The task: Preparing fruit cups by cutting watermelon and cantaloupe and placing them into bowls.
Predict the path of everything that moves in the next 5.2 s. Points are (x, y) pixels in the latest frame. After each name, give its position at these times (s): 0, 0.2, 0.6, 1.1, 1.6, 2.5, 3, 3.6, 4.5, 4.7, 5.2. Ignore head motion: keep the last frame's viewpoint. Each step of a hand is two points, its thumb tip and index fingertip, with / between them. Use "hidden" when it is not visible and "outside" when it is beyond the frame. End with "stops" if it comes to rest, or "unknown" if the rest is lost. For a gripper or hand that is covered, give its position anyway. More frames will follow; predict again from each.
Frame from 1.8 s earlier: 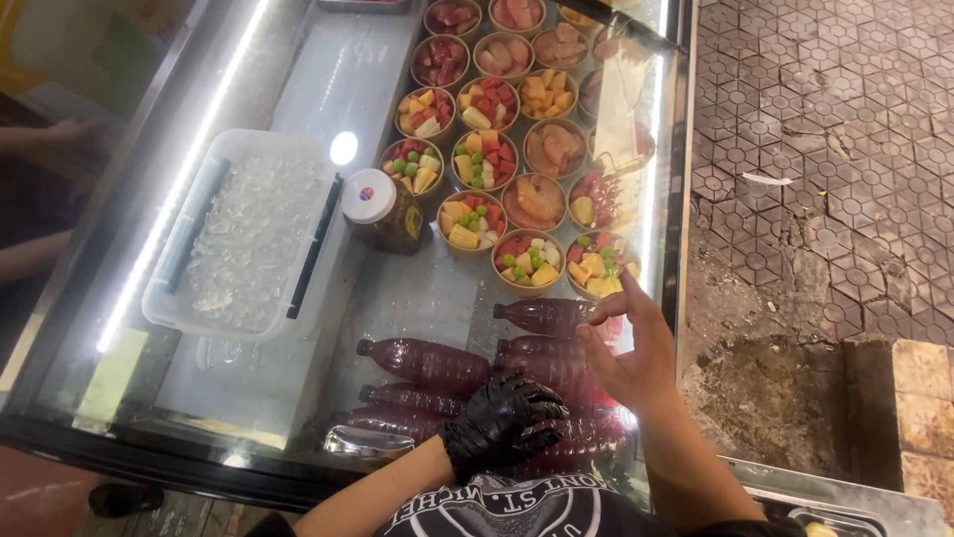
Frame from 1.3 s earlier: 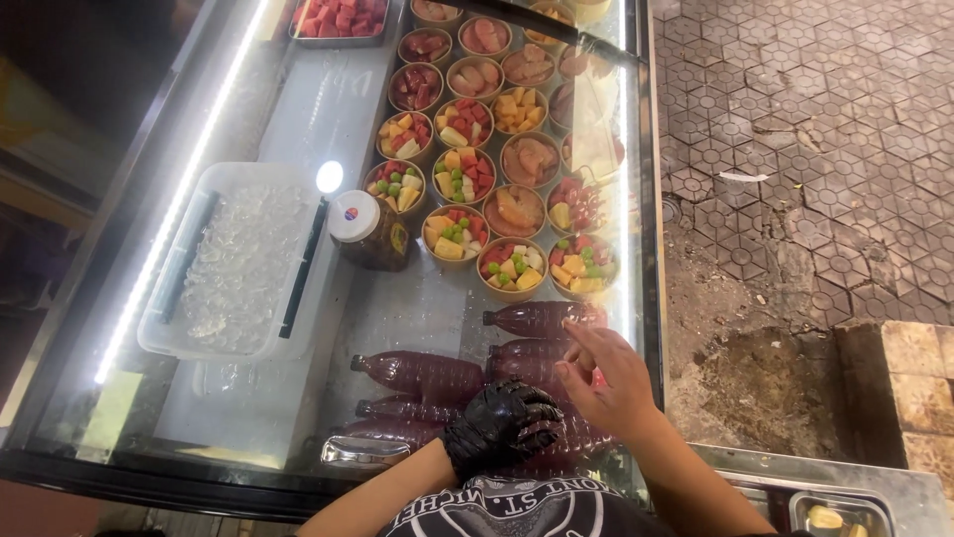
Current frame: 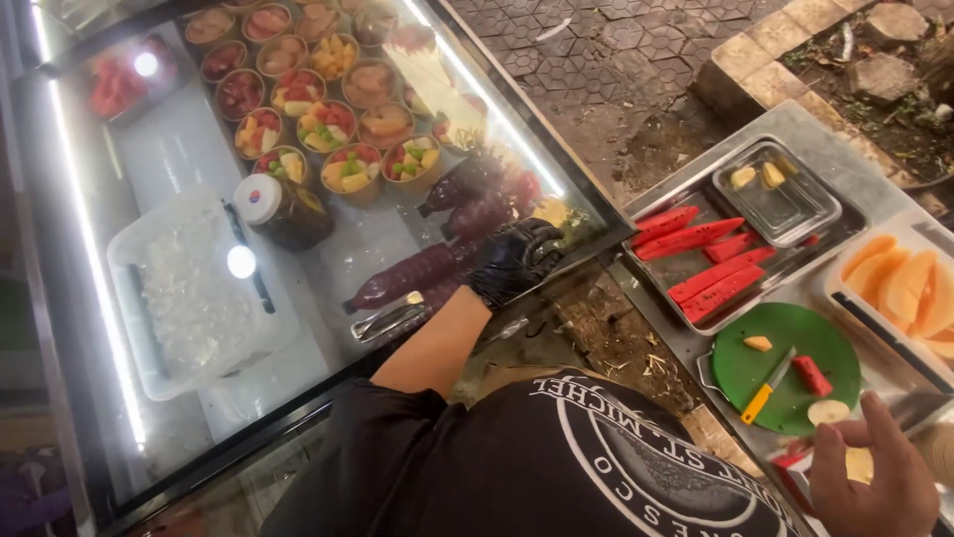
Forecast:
brown paper bowl: hidden (941, 400) (941, 400) (941, 400) (941, 400) outside (813, 439) (884, 488) stops
yellow-handled knife: (768, 386) (768, 386) (768, 386) (768, 386) (768, 386) (768, 386) (768, 386) (768, 386) (713, 351) (701, 353) (702, 358)
long watermelon slice: (689, 239) (689, 239) (689, 239) (689, 239) (689, 239) (689, 239) (689, 239) (689, 239) (689, 239) (689, 239) (636, 170)
left hand: (559, 254)/(559, 234) (597, 249)/(604, 230) (688, 275)/(701, 260) (703, 320)/(718, 313) (773, 377)/(786, 374) outside (747, 434)/(762, 445) (683, 345)/(709, 326) (706, 317)/(727, 307) (700, 266)/(709, 241) (630, 185)/(627, 156)
right hand: (822, 431)/(858, 407) (848, 463)/(923, 444) (713, 514)/(754, 488) outside outside (718, 534)/outside (754, 460)/(777, 459) (837, 516)/(903, 520) (718, 375)/(738, 369) (706, 396)/(726, 392) (696, 421)/(719, 420)

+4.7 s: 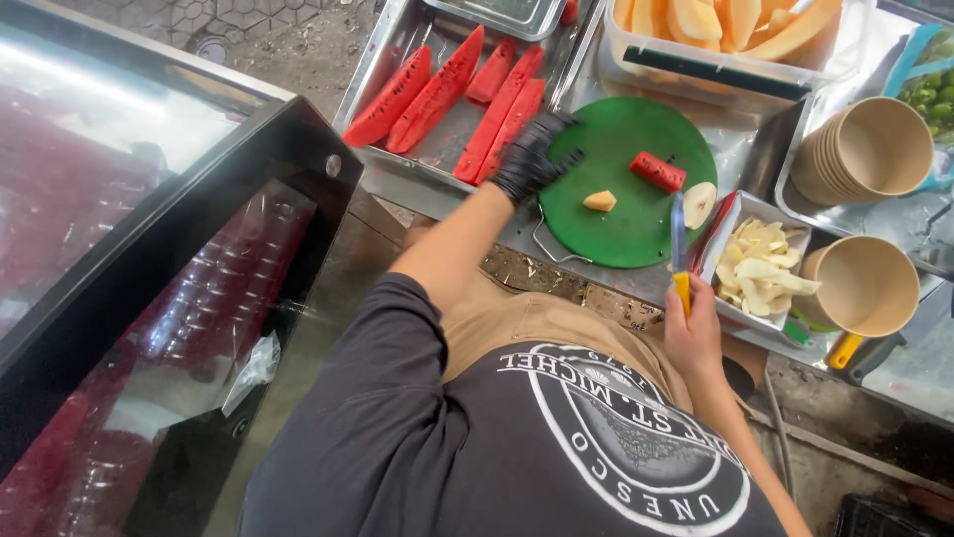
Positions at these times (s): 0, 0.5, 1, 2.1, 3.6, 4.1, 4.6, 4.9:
yellow-handled knife: (680, 260) (692, 293) (679, 288) (735, 317) (606, 231) (613, 179) (608, 224) (596, 215)
long watermelon slice: (435, 91) (444, 77) (436, 78) (400, 80) stops
peeled cantaloupe slice: hidden hidden hidden hidden (599, 3) (557, 202) (569, 207) (566, 205)
small cantaloupe wedge: (599, 201) (599, 201) (599, 201) (599, 201) (599, 201) (593, 159) (603, 161) (603, 161)
left hand: (582, 154)/(576, 120) (453, 105)/(428, 70) (441, 117)/(413, 66) outside (590, 20)/outside (536, 225)/(550, 186) (551, 225)/(551, 194) (547, 228)/(553, 191)
right hand: (673, 296)/(687, 278) (680, 331)/(699, 314) (669, 326)/(687, 305) (705, 352)/(723, 338) (618, 276)/(611, 238) (617, 226)/(620, 190) (617, 259)/(617, 224) (610, 260)/(607, 222)

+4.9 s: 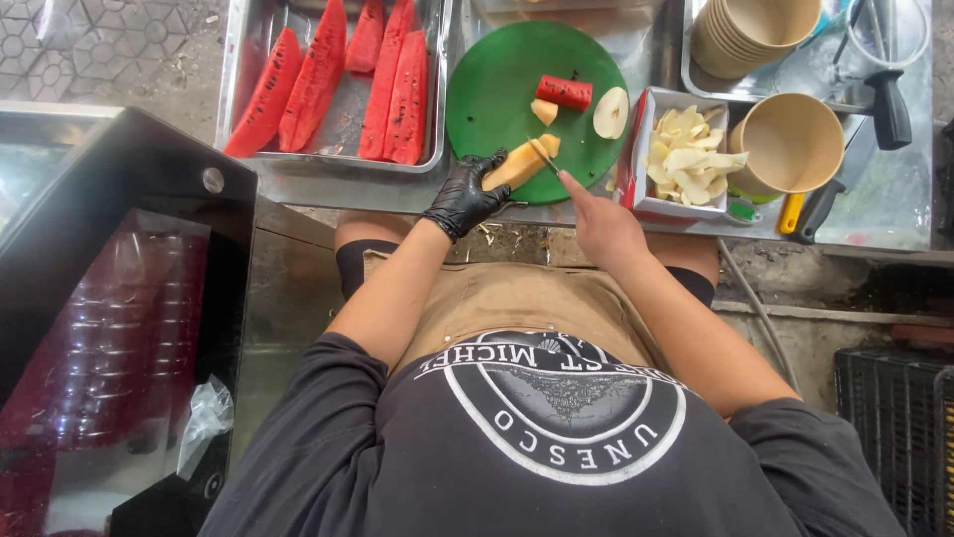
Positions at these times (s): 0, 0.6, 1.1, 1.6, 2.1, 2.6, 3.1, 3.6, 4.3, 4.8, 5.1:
yellow-handled knife: (552, 164) (556, 155) (550, 177) (533, 180) (521, 186) (514, 179) (523, 192) (643, 244) stops
small watermelon piece: (563, 92) (563, 92) (563, 92) (563, 92) (563, 92) (563, 92) (563, 92) (563, 92) (565, 68) (498, 40) (496, 51)
peeled cantaloupe slice: (519, 164) (511, 168) (504, 172) (498, 172) (491, 176) (488, 180) (488, 183) outside hidden hidden hidden
left hand: (506, 192)/(502, 153) (505, 192)/(498, 159) (504, 193)/(491, 161) (500, 189)/(483, 163) (500, 189)/(483, 163) (503, 189)/(484, 172) (498, 191)/(486, 173) outside (560, 88)/(563, 60) (495, 58)/(489, 31) (529, 166)/(504, 80)
right hand: (577, 208)/(564, 170) (577, 204)/(566, 164) (568, 204)/(555, 172) (551, 208)/(539, 171) (552, 222)/(527, 185) (543, 218)/(524, 181) (544, 212)/(530, 180) (638, 278)/(654, 239) stops

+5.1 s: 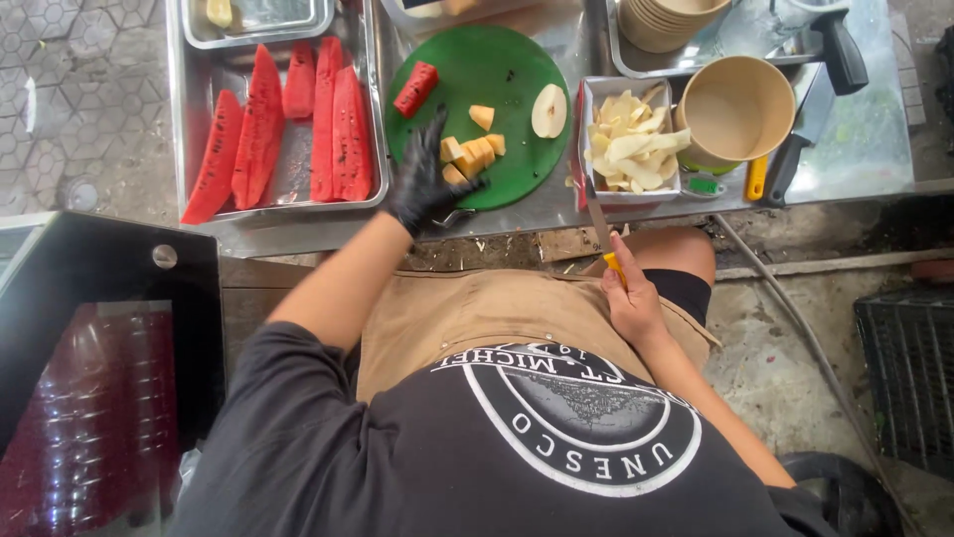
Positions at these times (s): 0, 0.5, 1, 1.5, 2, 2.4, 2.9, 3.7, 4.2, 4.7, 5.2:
yellow-handled knife: (604, 239) (601, 236) (604, 238) (604, 243) (678, 260) (679, 256) (670, 247) (667, 246) (669, 245) (663, 239) (636, 237)
cut cantaloupe chunks: (452, 161) (470, 128) (455, 124) (512, 98) (725, 107) (720, 107) (712, 119) (723, 116) (736, 109) (750, 102) (750, 102)
cut cantaloupe chunks: (475, 155) (475, 155) (475, 155) (475, 155) (475, 155) (475, 155) (475, 155) (475, 155) (475, 155) (475, 155) (488, 131)
left hand: (481, 185)/(440, 106) (487, 143)/(477, 97) (456, 111)/(452, 109) (518, 94)/(508, 80) (712, 119)/(721, 103) (693, 123)/(706, 96) (706, 119)/(700, 101) (703, 88)/(717, 88) (739, 136)/(775, 83) (493, 141)/(465, 62) (496, 151)/(489, 112)
right hand: (607, 273)/(614, 236) (606, 271)/(613, 233) (606, 271)/(615, 232) (606, 276)/(618, 239) (660, 292)/(690, 263) (661, 288)/(692, 257) (656, 285)/(680, 253) (654, 286)/(676, 253) (655, 286)/(679, 252) (650, 275)/(676, 238) (629, 276)/(648, 236)

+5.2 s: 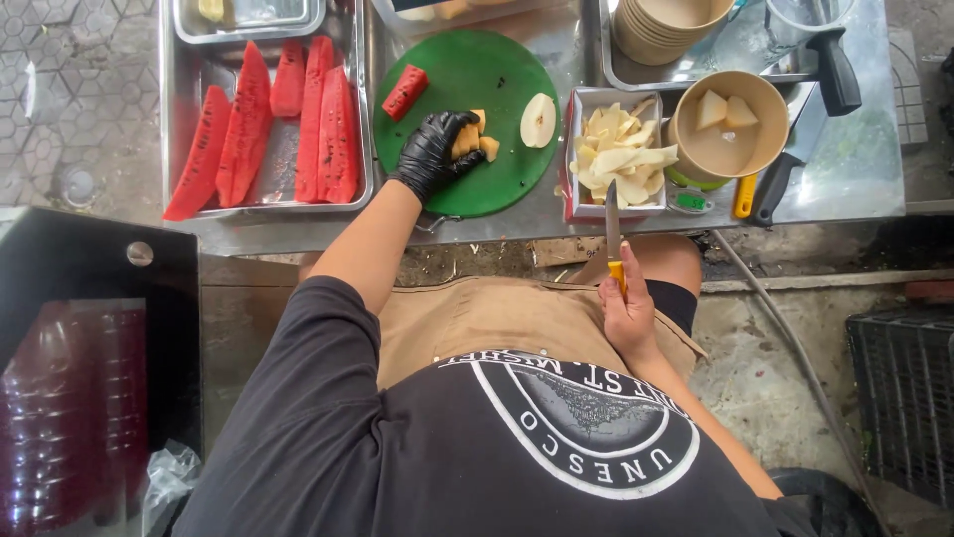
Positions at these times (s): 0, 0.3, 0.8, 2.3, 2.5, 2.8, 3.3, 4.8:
yellow-handled knife: (614, 246) (613, 248) (627, 256) (627, 252) (628, 254) (622, 253) (634, 259) (631, 257)
cut cantaloupe chunks: (467, 137) (471, 106) (723, 113) hidden hidden hidden (719, 114) (719, 114)
left hand: (477, 157)/(469, 118) (488, 126)/(481, 87) (692, 130)/(735, 96) (735, 149)/(772, 117) (707, 159)/(741, 138) (710, 159)/(740, 130) (604, 59)/(598, 29) (743, 121)/(772, 97)
right hand: (606, 284)/(625, 246) (604, 286)/(624, 250) (614, 295)/(639, 262) (617, 291)/(636, 258) (617, 291)/(636, 259) (613, 292)/(629, 259) (617, 293)/(641, 258) (617, 292)/(641, 260)

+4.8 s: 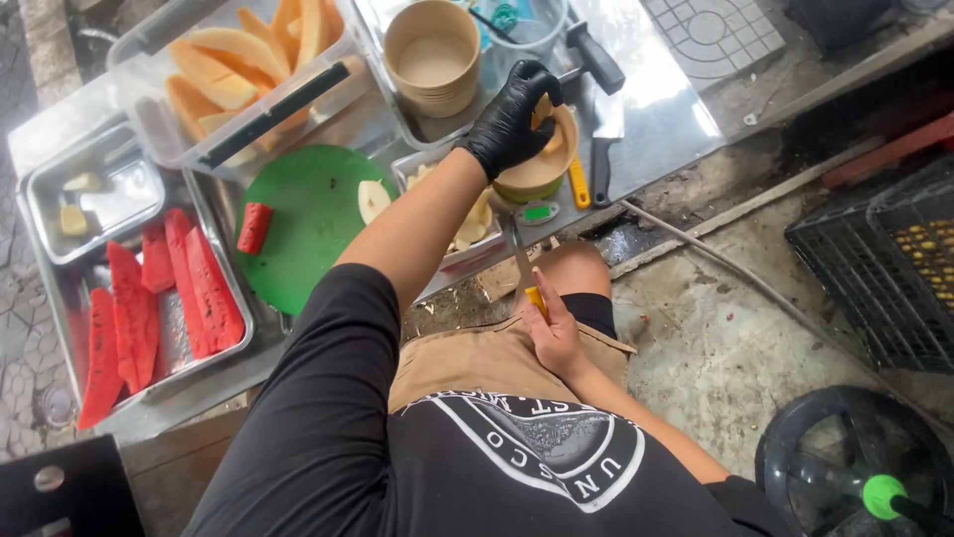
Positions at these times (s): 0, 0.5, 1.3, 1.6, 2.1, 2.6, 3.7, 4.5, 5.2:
yellow-handled knife: (526, 274) (527, 270) (520, 270) (518, 273) (522, 270) (513, 271) (511, 270) (503, 275) (484, 272)
long peeled cantaloupe slice: hidden hidden hidden hidden hidden hidden (285, 29) (290, 28) (268, 132)
left hand: (549, 126)/(555, 101) (553, 135)/(570, 108) (429, 129)/(414, 97) (251, 135)/(223, 120) (252, 100)/(236, 84) (313, 98)/(314, 67) (311, 62)/(313, 58) (327, 71)/(312, 61) (215, 133)/(218, 116)
right hand: (528, 310)/(535, 273) (528, 308)/(536, 269) (526, 307)/(528, 268) (526, 311)/(526, 273) (527, 306)/(531, 265) (519, 307)/(521, 269) (515, 304)/(520, 266) (508, 309)/(510, 273) (496, 303)/(491, 265)

